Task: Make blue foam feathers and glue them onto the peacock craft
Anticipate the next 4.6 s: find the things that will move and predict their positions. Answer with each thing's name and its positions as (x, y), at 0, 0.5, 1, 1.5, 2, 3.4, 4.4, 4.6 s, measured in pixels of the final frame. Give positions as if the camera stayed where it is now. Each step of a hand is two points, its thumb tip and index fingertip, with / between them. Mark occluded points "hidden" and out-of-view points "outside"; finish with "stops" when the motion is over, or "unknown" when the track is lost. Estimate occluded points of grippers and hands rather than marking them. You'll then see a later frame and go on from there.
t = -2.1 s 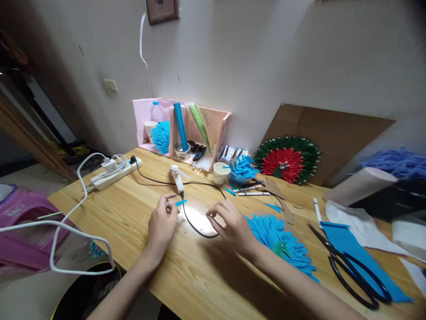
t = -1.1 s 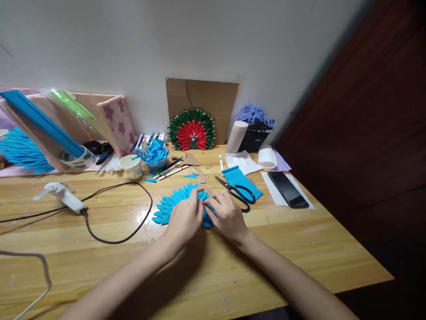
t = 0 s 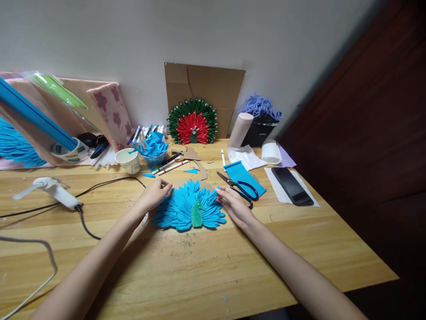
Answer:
blue peacock craft: (189, 207) (185, 215) (188, 219) stops
blue foam feather: (218, 188) (216, 189) (205, 185) (199, 190) stops
left hand: (174, 184)/(170, 192) (177, 189)/(172, 191) (194, 194)/(194, 196) stops
right hand: (216, 190)/(218, 190) (221, 186)/(223, 185) (208, 181)/(210, 178) (203, 185)/(202, 182) (201, 190)/(200, 187) (198, 192)/(198, 191) stops

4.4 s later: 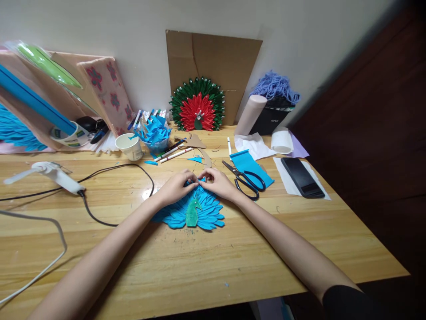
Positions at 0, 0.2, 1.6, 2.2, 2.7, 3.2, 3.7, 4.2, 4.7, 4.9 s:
left hand: (197, 184)/(199, 184) (197, 184)/(199, 185) (193, 178)/(194, 180) (197, 184)/(194, 184) (195, 187)/(196, 187) (195, 189)/(195, 188) (194, 188)/(195, 188) (195, 187)/(195, 186) (195, 187)/(196, 183) (188, 184)/(182, 176)
right hand: (201, 183)/(199, 179) (201, 182)/(200, 180) (202, 179)/(202, 177) (203, 186)/(200, 185) (203, 187)/(199, 187) (204, 189)/(198, 189) (204, 188)/(197, 189) (205, 185)/(200, 186) (205, 186)/(200, 188) (208, 177)/(204, 179)

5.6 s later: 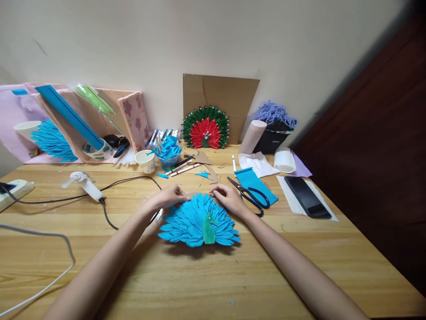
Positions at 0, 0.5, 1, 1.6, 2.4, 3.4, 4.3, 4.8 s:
blue peacock craft: (200, 220) (192, 194) (197, 184) (190, 197) (223, 164) (205, 193) stops
blue foam feather: (163, 176) (163, 176) (163, 176) (163, 176) (168, 174) (166, 178) (97, 213) (79, 221)
left hand: (194, 200)/(183, 202) (180, 172)/(175, 179) (184, 176)/(177, 169) (191, 180)/(186, 167) (166, 175)/(163, 174) (161, 177)/(159, 176) (69, 228)/(82, 219) (57, 231)/(67, 223)
right hand: (214, 192)/(210, 194) (218, 183)/(217, 190) (222, 180)/(221, 184) (214, 188)/(212, 191) (250, 173)/(251, 172) (237, 176)/(242, 168) (119, 204)/(120, 197) (89, 204)/(92, 200)

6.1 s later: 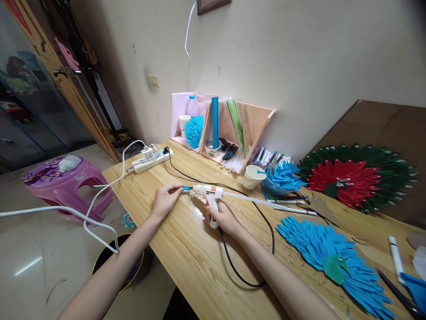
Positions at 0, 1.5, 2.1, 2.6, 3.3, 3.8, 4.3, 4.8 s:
blue peacock craft: (330, 261) (330, 261) (330, 261) (330, 261) (330, 261) (330, 261) (330, 261) (326, 246)
blue foam feather: (187, 188) (187, 188) (188, 189) (187, 188) (185, 186) (257, 217) (363, 246) (425, 275)
white hot glue gun: (209, 196) (209, 196) (209, 197) (210, 195) (204, 171) stops
left hand: (184, 188)/(185, 187) (184, 189)/(185, 187) (185, 189)/(185, 188) (184, 189)/(184, 187) (184, 190)/(181, 185) (250, 213)/(251, 213) (348, 257)/(363, 254) (337, 224)/(328, 219)
right hand: (206, 207)/(207, 213) (207, 209)/(206, 212) (208, 209)/(211, 217) (209, 208)/(210, 215) (200, 179)/(198, 178) (297, 212)/(292, 212) (364, 267)/(367, 260) outside

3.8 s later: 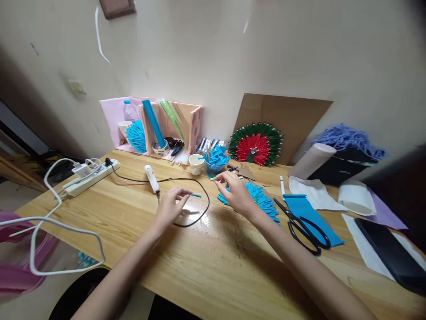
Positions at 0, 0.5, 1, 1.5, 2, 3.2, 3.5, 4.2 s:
blue peacock craft: (254, 201) (254, 201) (251, 198) (250, 203) (238, 210) (234, 244) (235, 245) (241, 244)
blue foam feather: (196, 196) (255, 189) (280, 192) (288, 208) (290, 214) (250, 205) (250, 205) (268, 204)
left hand: (189, 195)/(192, 195) (250, 199)/(256, 193) (245, 181)/(242, 180) (241, 182)/(236, 186) (238, 191)/(223, 193) (242, 212)/(243, 214) (246, 214)/(246, 211) (254, 214)/(257, 214)
right hand: (216, 181)/(215, 182) (257, 201)/(256, 196) (282, 195)/(286, 195) (294, 205)/(297, 205) (295, 210)/(290, 202) (252, 201)/(251, 199) (254, 200)/(251, 197) (274, 200)/(271, 198)

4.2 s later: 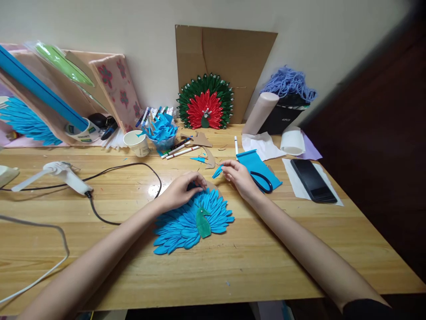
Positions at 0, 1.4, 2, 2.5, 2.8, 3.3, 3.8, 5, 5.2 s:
blue peacock craft: (194, 221) (198, 224) (197, 223) (196, 222) (196, 222) (195, 224) (194, 225) (195, 209) (195, 209)
blue foam feather: (218, 172) (206, 188) (206, 188) (204, 190) (204, 190) hidden hidden hidden hidden
left hand: (202, 188)/(206, 188) (201, 190)/(204, 192) (201, 191)/(203, 190) (194, 184)/(193, 185) (197, 189)/(194, 187) (201, 194)/(197, 185) (201, 195)/(198, 186) (198, 190)/(198, 183) (198, 190)/(198, 184)
right hand: (222, 168)/(220, 165) (209, 187)/(205, 185) (204, 189)/(204, 189) (205, 185)/(206, 183) (209, 184)/(209, 185) (206, 188)/(206, 187) (205, 191)/(203, 189) (218, 189)/(215, 189) (218, 188)/(215, 189)

